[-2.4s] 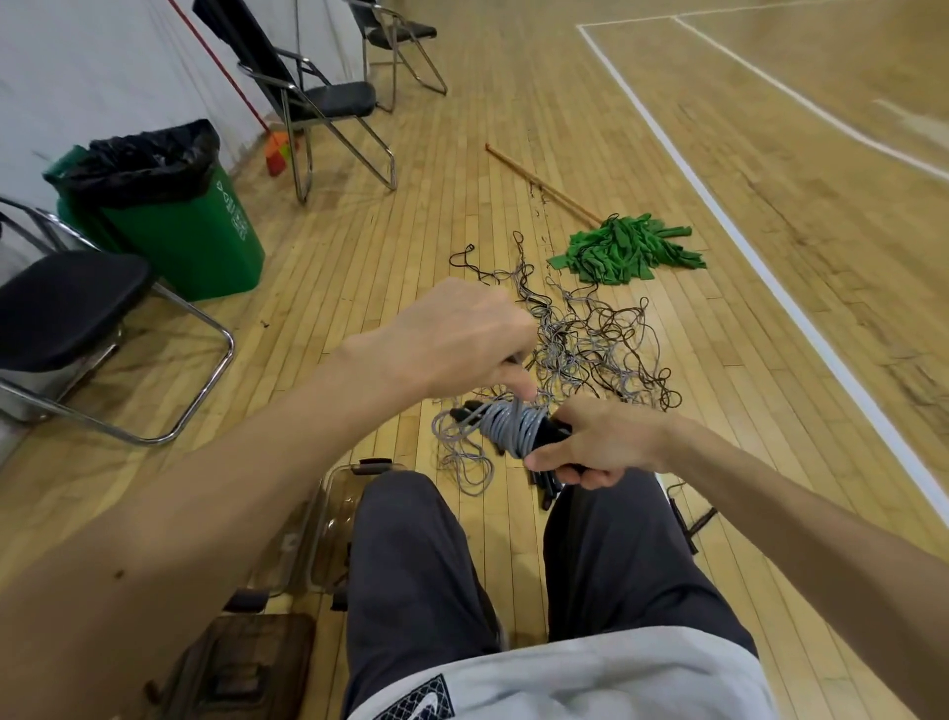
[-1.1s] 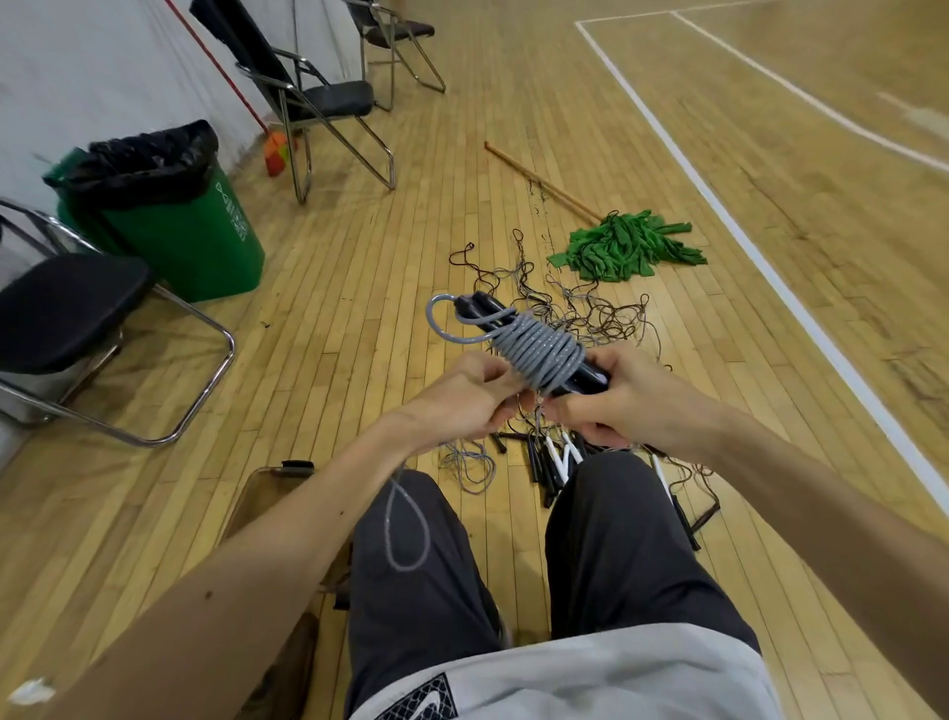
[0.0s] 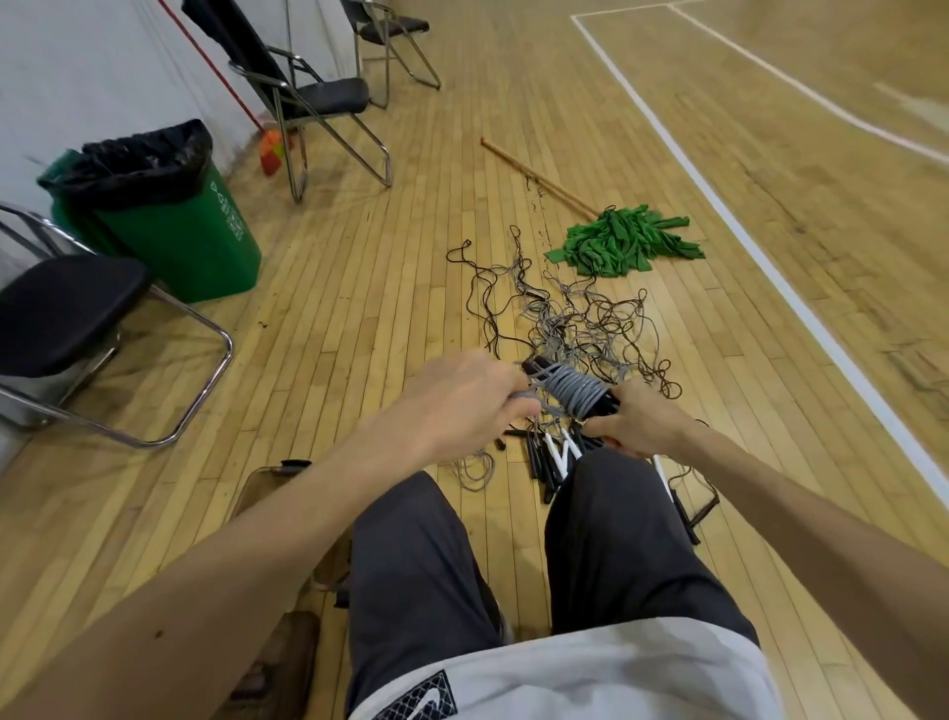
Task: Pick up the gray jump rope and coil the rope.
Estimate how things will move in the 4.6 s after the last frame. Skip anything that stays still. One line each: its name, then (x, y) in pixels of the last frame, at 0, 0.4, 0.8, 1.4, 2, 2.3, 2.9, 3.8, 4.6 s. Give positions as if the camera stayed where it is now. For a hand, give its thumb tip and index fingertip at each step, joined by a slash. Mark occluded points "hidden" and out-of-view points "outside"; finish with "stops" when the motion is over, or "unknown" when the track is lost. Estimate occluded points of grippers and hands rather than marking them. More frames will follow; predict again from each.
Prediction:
gray jump rope with black handles: (572, 390) (527, 437) (507, 472) (509, 425) (564, 342) (562, 362) (494, 448) (347, 397) (361, 500)
left hand: (545, 391)/(509, 405) (554, 373)/(508, 370) (544, 374)/(506, 363) (504, 389)/(480, 406) (523, 408)/(517, 422) (513, 394)/(495, 412) (516, 421)/(509, 382) (324, 408)/(353, 399) (363, 491)/(366, 501)
right hand: (589, 429)/(605, 428) (554, 479)/(569, 469) (544, 514)/(568, 503) (522, 479)/(544, 476) (559, 398)/(576, 394) (564, 413)/(576, 407) (525, 489)/(543, 477) (343, 445)/(356, 441) (372, 494)/(370, 487)

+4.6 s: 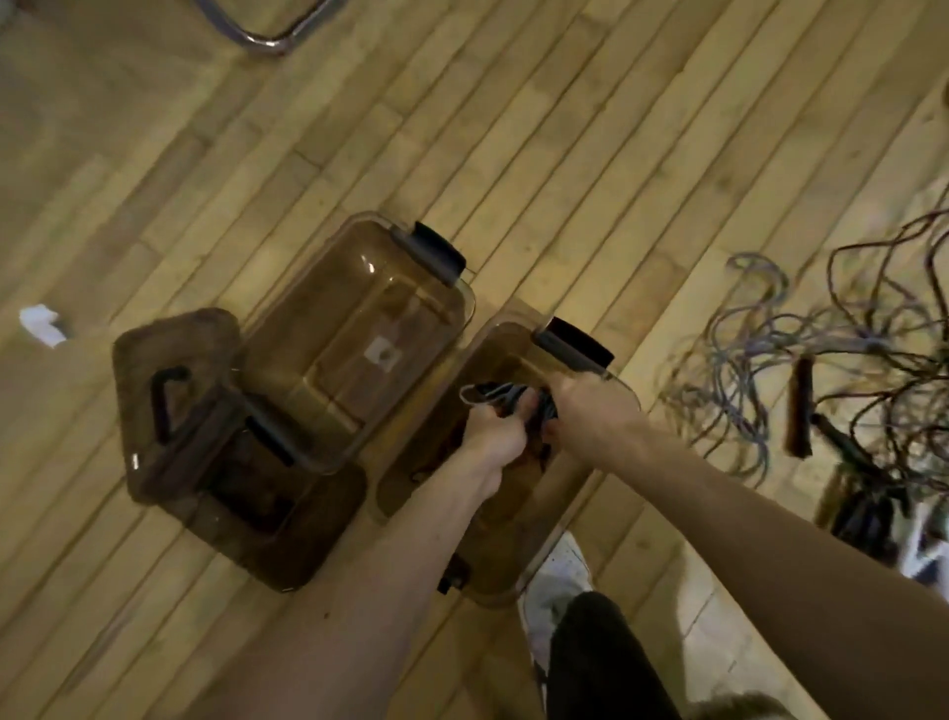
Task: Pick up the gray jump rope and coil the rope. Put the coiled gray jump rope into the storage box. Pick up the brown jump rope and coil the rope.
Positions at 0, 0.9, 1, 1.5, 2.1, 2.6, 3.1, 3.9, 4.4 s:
gray jump rope with black handles: (519, 402) (529, 455) (529, 455) (529, 455) hidden hidden hidden hidden hidden
brown jump rope with black handles: hidden hidden hidden (899, 529) (886, 518) outside hidden hidden hidden
left hand: (534, 393)/(524, 398) (595, 372)/(580, 408) (772, 340)/(738, 383) (903, 573)/(883, 557) (872, 507)/(859, 516) outside unknown
right hand: (547, 414)/(549, 392) (586, 426)/(587, 434) (748, 425)/(740, 432) (930, 616)/(920, 608) (883, 529)/(875, 507) outside unknown

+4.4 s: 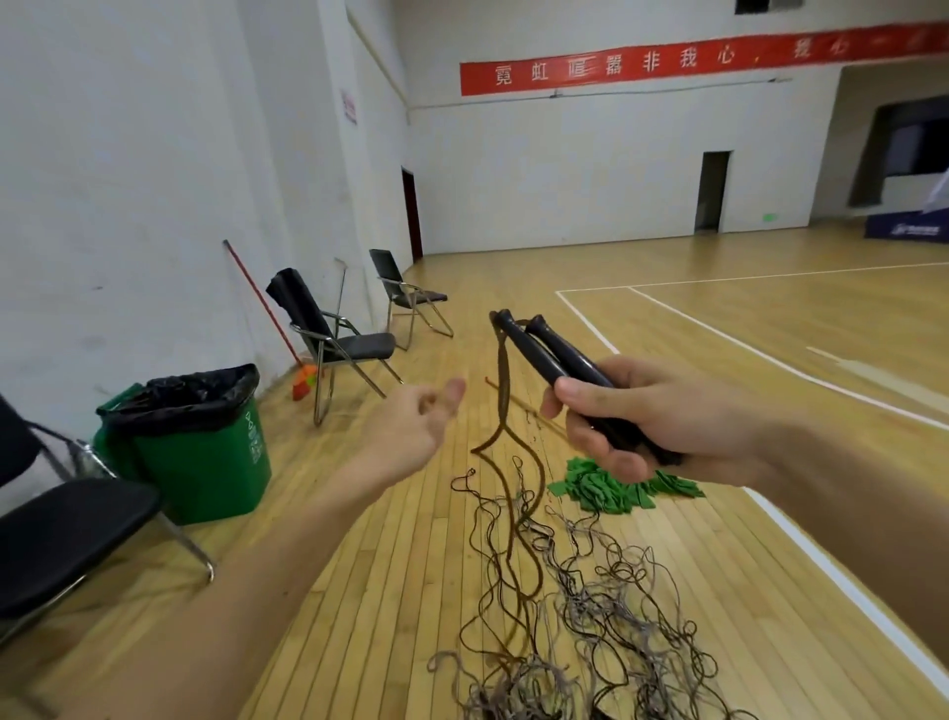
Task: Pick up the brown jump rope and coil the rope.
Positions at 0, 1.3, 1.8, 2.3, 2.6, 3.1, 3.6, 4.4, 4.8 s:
brown jump rope with black handles: (564, 374) (630, 492) (625, 552) (620, 505) (619, 540) (599, 543) (615, 576) (601, 637) (610, 541)
left hand: (465, 368)/(462, 409) (552, 494)/(544, 515) (574, 503)/(577, 542) (633, 584)/(637, 627) (591, 667)/(592, 618) (562, 520)/(587, 529) (573, 593)/(581, 577) (626, 604)/(615, 599) (583, 524)/(614, 545)
right hand: (553, 385)/(539, 414) (656, 555)/(600, 539) (634, 603)/(656, 642) (616, 562)/(637, 566) (618, 575)/(628, 583) (594, 584)/(607, 600) (614, 612)/(634, 620) (600, 670)/(610, 678) (601, 580)/(594, 594)

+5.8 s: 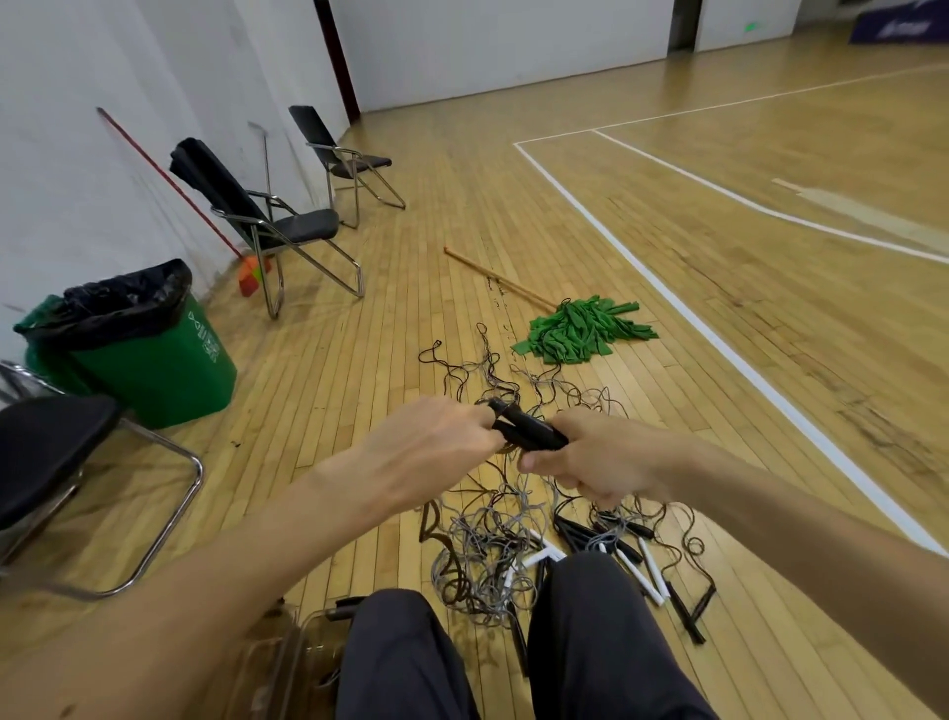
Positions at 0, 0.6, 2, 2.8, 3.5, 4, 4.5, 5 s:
brown jump rope with black handles: (525, 428) (532, 528) (547, 350) (562, 365) (508, 458) (529, 386) (557, 335) (591, 339)
left hand: (497, 432)/(513, 421) (522, 566)/(509, 512) (522, 404)/(538, 452) (517, 395)/(504, 412) (526, 337)/(508, 328) (555, 375)/(535, 362) (542, 395)/(535, 455) (531, 470)/(521, 517)
right hand: (515, 464)/(524, 460) (561, 557)/(566, 569) (551, 369)/(567, 414) (553, 370)/(580, 404) (510, 472)/(562, 483) (535, 406)/(552, 444) (557, 384)/(574, 393) (596, 369)/(618, 387)

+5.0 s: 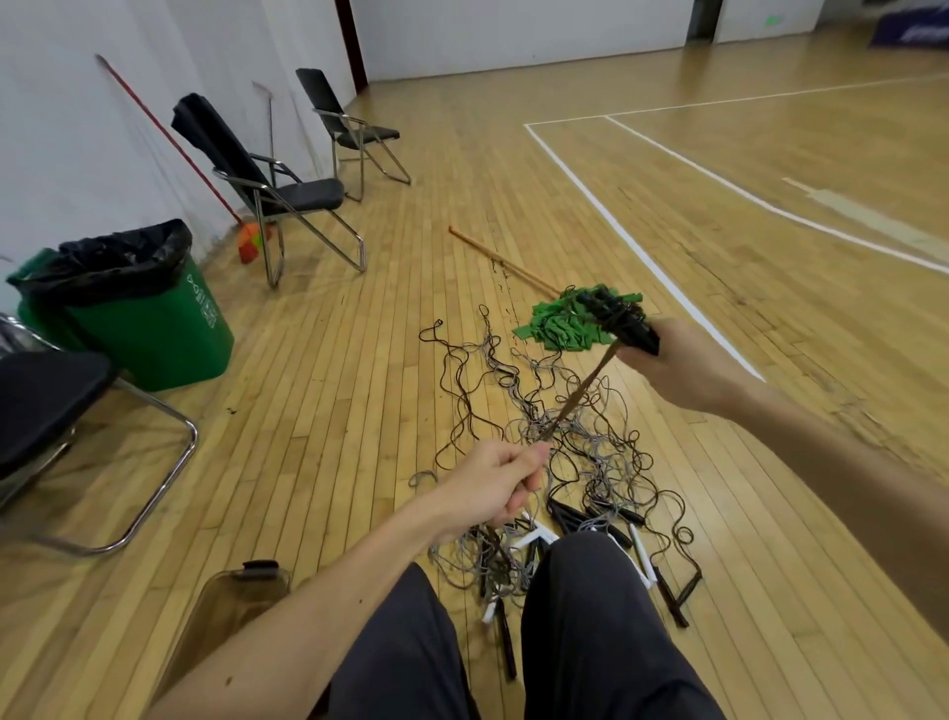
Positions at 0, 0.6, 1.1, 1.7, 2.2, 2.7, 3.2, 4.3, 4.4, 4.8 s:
brown jump rope with black handles: (617, 318) (574, 379) (511, 424) (500, 453) (526, 375) (567, 340) (597, 360) (536, 461) (520, 477) (477, 544)
left hand: (548, 445)/(536, 490) (517, 421)/(489, 420) (527, 324)/(473, 308) (538, 323)/(464, 298) (503, 410)/(485, 425) (540, 425)/(515, 487) (546, 481)/(516, 509) (554, 371)/(512, 365) (554, 360)/(515, 353) (519, 347)/(489, 340)
right hand: (617, 350)/(639, 368) (582, 406)/(589, 415) (523, 458)/(541, 468) (516, 490)/(555, 490) (532, 422)/(567, 434) (565, 375)/(594, 392) (604, 390)/(616, 401) (555, 492)/(563, 496) (545, 507)/(558, 511) (497, 577)/(535, 575)

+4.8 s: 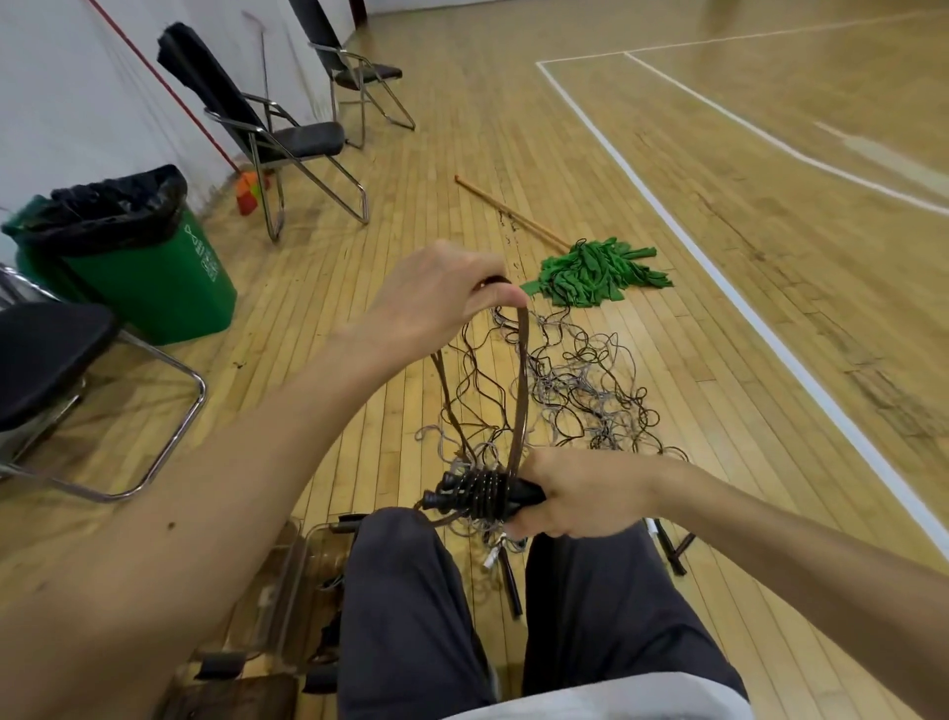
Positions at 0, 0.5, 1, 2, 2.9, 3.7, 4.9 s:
brown jump rope with black handles: (483, 493) (508, 422) (558, 353) (634, 363) (565, 408) (498, 426) (620, 279)
left hand: (531, 290)/(498, 284) (508, 367)/(491, 367) (503, 407)/(493, 425) (498, 477)/(473, 505) (594, 291)/(528, 286) (518, 289)/(446, 286) (516, 412)/(503, 466)
right hand: (504, 525)/(542, 523) (519, 470)/(560, 472) (564, 407)/(552, 411) (641, 390)/(645, 402) (571, 436)/(585, 443) (521, 458)/(559, 474) (627, 313)/(622, 332)

